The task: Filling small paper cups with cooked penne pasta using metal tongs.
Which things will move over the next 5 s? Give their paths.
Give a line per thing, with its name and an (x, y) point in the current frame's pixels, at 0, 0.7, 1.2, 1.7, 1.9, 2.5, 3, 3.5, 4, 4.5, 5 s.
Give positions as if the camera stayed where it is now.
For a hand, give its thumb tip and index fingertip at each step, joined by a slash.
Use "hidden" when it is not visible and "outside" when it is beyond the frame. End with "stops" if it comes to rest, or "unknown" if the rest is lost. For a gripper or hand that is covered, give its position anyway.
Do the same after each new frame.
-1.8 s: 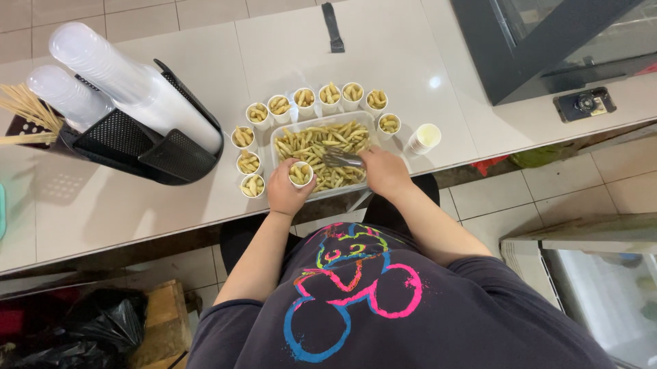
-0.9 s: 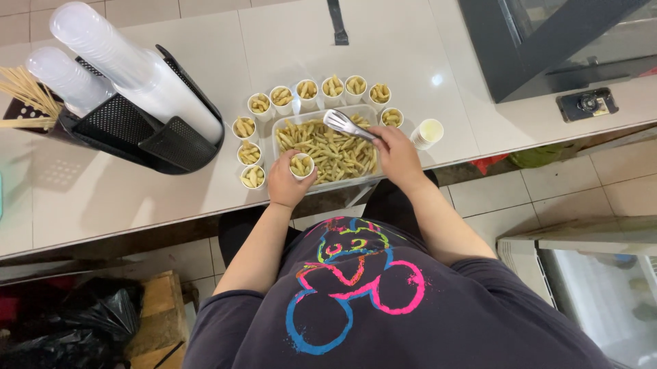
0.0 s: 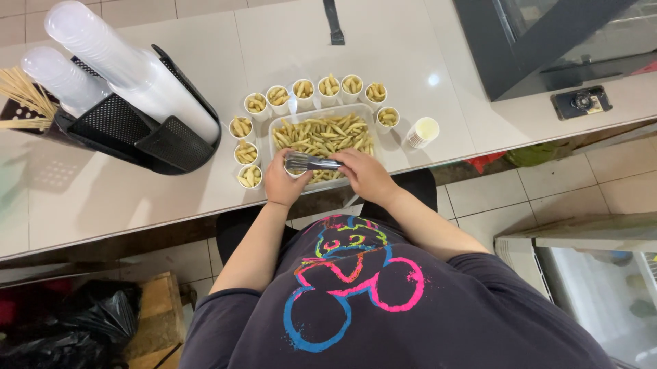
metal tongs: (314, 163) (337, 154) (377, 157) (340, 167) (337, 156) (352, 157) (351, 161) (330, 169) (321, 155) (349, 137) (356, 135)
right hand: (340, 170)/(332, 157) (357, 170)/(352, 160) (401, 156)/(398, 157) (360, 172)/(358, 173) (359, 162)/(354, 160) (374, 157)/(371, 158) (372, 159)/(370, 162) (335, 169)/(333, 168) (334, 155)/(335, 161) (362, 140)/(359, 148) (363, 149)/(363, 143)

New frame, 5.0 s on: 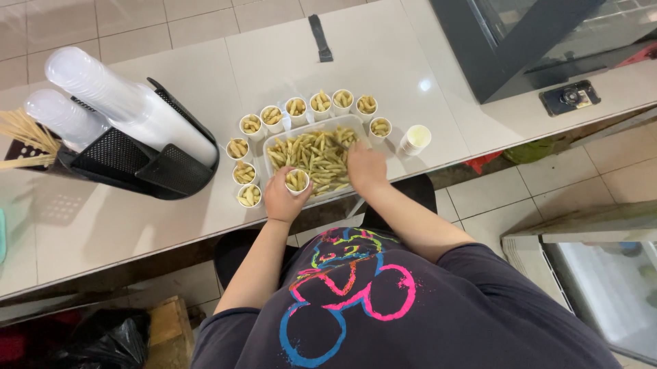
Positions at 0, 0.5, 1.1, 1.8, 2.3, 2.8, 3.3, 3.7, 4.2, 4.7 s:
metal tongs: (349, 146) (342, 154) (309, 152) (332, 182) (342, 143) (331, 150) (324, 145) (326, 145) (316, 176) (311, 178)
right hand: (357, 159)/(356, 154) (364, 161)/(359, 155) (325, 159)/(321, 151) (356, 182)/(343, 176) (359, 155)/(358, 152) (353, 158)/(348, 157) (343, 155)/(339, 152) (345, 154)/(340, 146) (341, 177)/(331, 169) (336, 179)/(328, 171)

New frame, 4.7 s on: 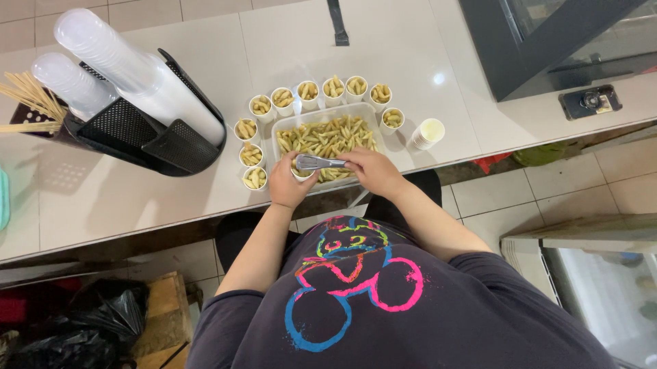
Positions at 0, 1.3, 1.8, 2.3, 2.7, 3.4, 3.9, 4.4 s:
metal tongs: (321, 163) (344, 160) (358, 137) (355, 139) (344, 130) (329, 157) (329, 159) (342, 148)
right hand: (346, 166)/(338, 157) (368, 168)/(362, 163) (376, 151)/(375, 149) (368, 145)/(367, 142) (367, 143)/(361, 133) (354, 164)/(346, 153) (354, 165)/(345, 154) (360, 164)/(357, 144)

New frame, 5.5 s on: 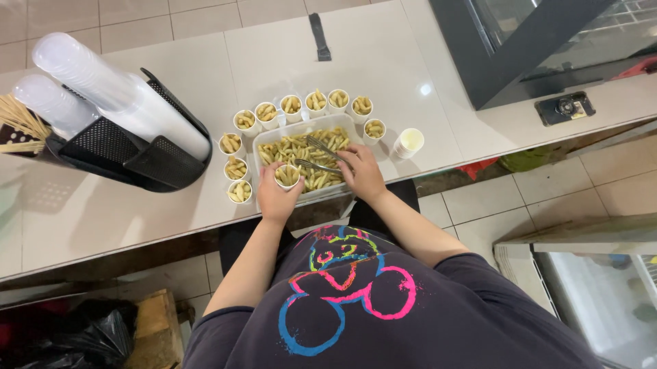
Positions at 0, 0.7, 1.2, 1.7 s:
small white paper cup of penne: (287, 176) (307, 178) (365, 163) (389, 157)
left hand: (302, 179)/(282, 165) (325, 184)/(311, 165) (367, 191)/(355, 153) (373, 175)/(367, 154)
right hand: (340, 164)/(340, 154) (320, 186)/(320, 155) (353, 180)/(364, 150) (378, 167)/(393, 150)

